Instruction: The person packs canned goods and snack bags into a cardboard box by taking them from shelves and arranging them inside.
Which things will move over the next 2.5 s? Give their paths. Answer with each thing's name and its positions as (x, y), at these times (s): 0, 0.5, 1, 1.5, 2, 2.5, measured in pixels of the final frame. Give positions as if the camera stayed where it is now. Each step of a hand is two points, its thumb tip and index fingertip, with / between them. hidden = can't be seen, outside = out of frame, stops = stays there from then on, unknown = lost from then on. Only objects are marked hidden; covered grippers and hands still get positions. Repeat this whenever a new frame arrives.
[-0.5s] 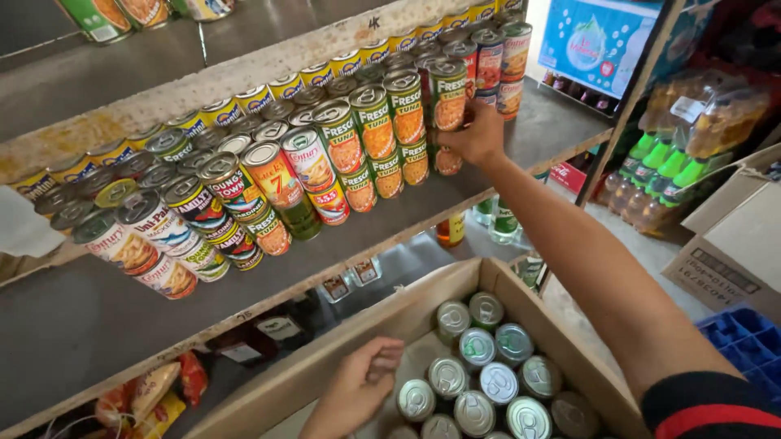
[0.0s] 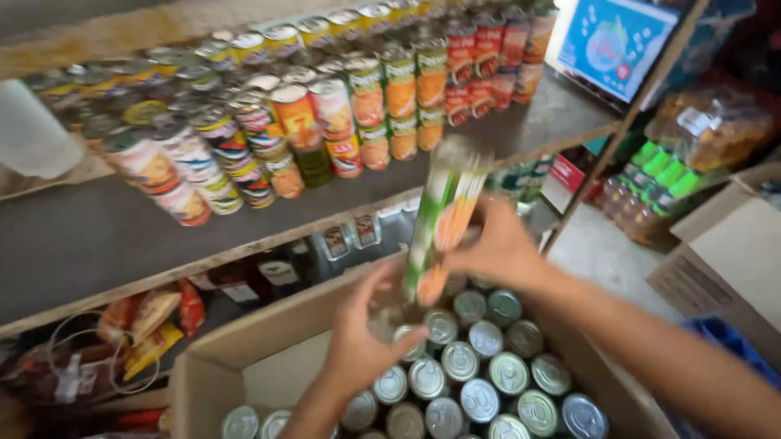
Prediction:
green Fresca tuna can: (454, 195) (438, 282) (432, 297) (433, 303) (439, 306) (439, 306)
green Fresca tuna can: (430, 268) (377, 313) (399, 313) (406, 317) stops
left hand: (423, 331)/(392, 268) (387, 328)/(371, 295) (415, 329)/(394, 299) (402, 321)/(404, 306) (395, 330)/(394, 322) (392, 345)/(388, 327)
right hand: (441, 260)/(438, 227) (423, 311)/(436, 258) (428, 318)/(431, 272) (433, 316)/(430, 288) (446, 200)/(458, 171) (439, 117)/(456, 82)

